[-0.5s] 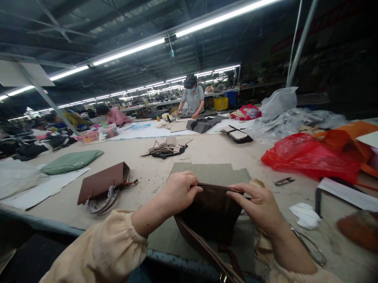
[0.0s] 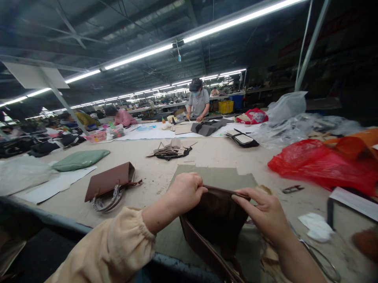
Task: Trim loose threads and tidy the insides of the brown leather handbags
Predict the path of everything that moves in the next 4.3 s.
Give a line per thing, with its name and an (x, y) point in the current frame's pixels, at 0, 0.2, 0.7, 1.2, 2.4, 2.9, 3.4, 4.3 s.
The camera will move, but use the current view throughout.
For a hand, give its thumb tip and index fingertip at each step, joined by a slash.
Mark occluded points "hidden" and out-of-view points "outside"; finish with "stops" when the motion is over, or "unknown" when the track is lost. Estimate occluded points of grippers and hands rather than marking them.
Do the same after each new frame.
brown leather handbag with olive lining: (214, 230) (215, 230) (212, 233) (208, 238) (220, 237) (217, 228) (215, 221) (238, 237)
right hand: (237, 196)/(233, 196) (237, 199)/(231, 197) (225, 195)/(224, 197) (221, 204)/(225, 187) (270, 188)/(270, 198) (273, 197)/(273, 199) outside/(341, 231) outside/(280, 181)

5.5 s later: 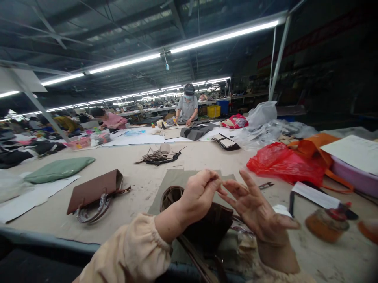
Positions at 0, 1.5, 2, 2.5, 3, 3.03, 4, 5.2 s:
brown leather handbag with olive lining: (201, 226) (188, 244) (178, 246) (178, 246) (176, 244) (176, 245) (192, 262) (189, 260)
left hand: (224, 182)/(225, 189) (194, 201)/(196, 201) (194, 197)/(196, 196) (195, 195)/(196, 194) (186, 206)/(191, 182) (185, 204)/(190, 182) (197, 198)/(198, 200) (195, 193)/(196, 193)
right hand: (291, 223)/(243, 173) (224, 227)/(229, 223) (201, 208)/(207, 201) (198, 201)/(206, 203) (200, 200)/(211, 209) (201, 201)/(212, 210) (213, 209)/(227, 221) (203, 207)/(214, 214)

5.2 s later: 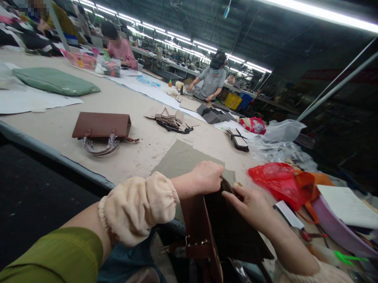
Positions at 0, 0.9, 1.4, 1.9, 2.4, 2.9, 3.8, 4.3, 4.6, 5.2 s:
brown leather handbag with olive lining: (219, 232) (219, 230) (221, 225) (220, 224) (217, 220) (220, 218) (227, 214) stops
left hand: (220, 178)/(218, 178) (219, 177)/(217, 178) (217, 185)/(215, 160) (208, 174)/(218, 169) (213, 174)/(219, 170) (216, 178)/(223, 172) (233, 183)/(233, 181) (233, 179)/(235, 180) (234, 181)/(239, 172) (235, 181)/(235, 181)
right hand: (225, 193)/(230, 201) (220, 185)/(221, 189) (227, 180)/(225, 188) (224, 184)/(226, 194) (225, 180)/(221, 181) (232, 181)/(227, 184) (241, 185)/(235, 190) stops

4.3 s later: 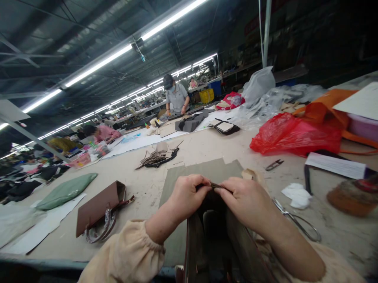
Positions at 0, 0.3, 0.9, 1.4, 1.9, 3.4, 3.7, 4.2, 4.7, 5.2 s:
brown leather handbag with olive lining: (220, 240) (219, 239) (219, 238) (220, 237) (224, 236) (221, 237) (226, 237) (215, 239) (215, 241) (210, 235)
left hand: (207, 187)/(211, 187) (209, 189)/(209, 174) (212, 188)/(214, 187) (213, 187)/(214, 186) (211, 184)/(211, 189) (206, 191)/(209, 184) (205, 184)/(201, 191) (202, 184)/(202, 189) (201, 184)/(202, 190) (206, 186)/(211, 186)
right hand: (221, 188)/(223, 197) (221, 187)/(222, 195) (223, 187)/(223, 197) (223, 187)/(223, 195) (221, 187)/(223, 194) (223, 184)/(224, 193) (222, 185)/(225, 195) (216, 181)/(220, 195) (215, 186)/(213, 187) (215, 184)/(211, 191)

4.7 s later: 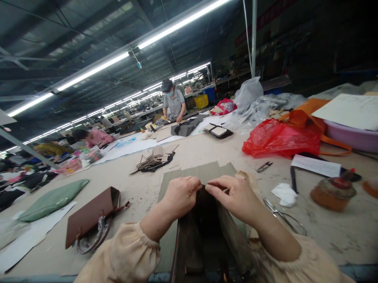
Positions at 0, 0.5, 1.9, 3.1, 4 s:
brown leather handbag with olive lining: (211, 240) (206, 234) (215, 236) (216, 238) (233, 265)
beige wiping cloth: (249, 182) (249, 182) (220, 182) (212, 184) (258, 241)
left hand: (198, 186)/(199, 192) (202, 187)/(207, 188) (209, 190)/(211, 193) (212, 190)/(210, 195) (213, 187)/(211, 189)
right hand: (211, 187)/(208, 188) (211, 186)/(207, 193) (225, 181)/(224, 182) (212, 184)/(214, 193) (249, 243)/(258, 264)

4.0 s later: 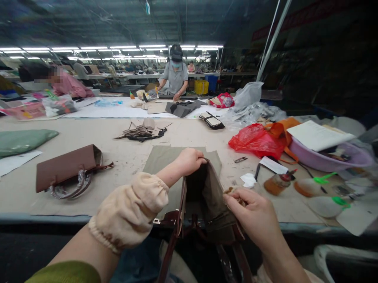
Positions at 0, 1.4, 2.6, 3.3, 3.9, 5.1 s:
beige wiping cloth: (233, 195) (232, 188) (230, 180) (216, 176) (216, 175) (232, 176)
right hand: (228, 195)/(230, 207) (216, 163)/(220, 170) (230, 168)/(230, 171) (217, 175)/(222, 186) (216, 166)/(218, 172) (236, 168)/(231, 166)

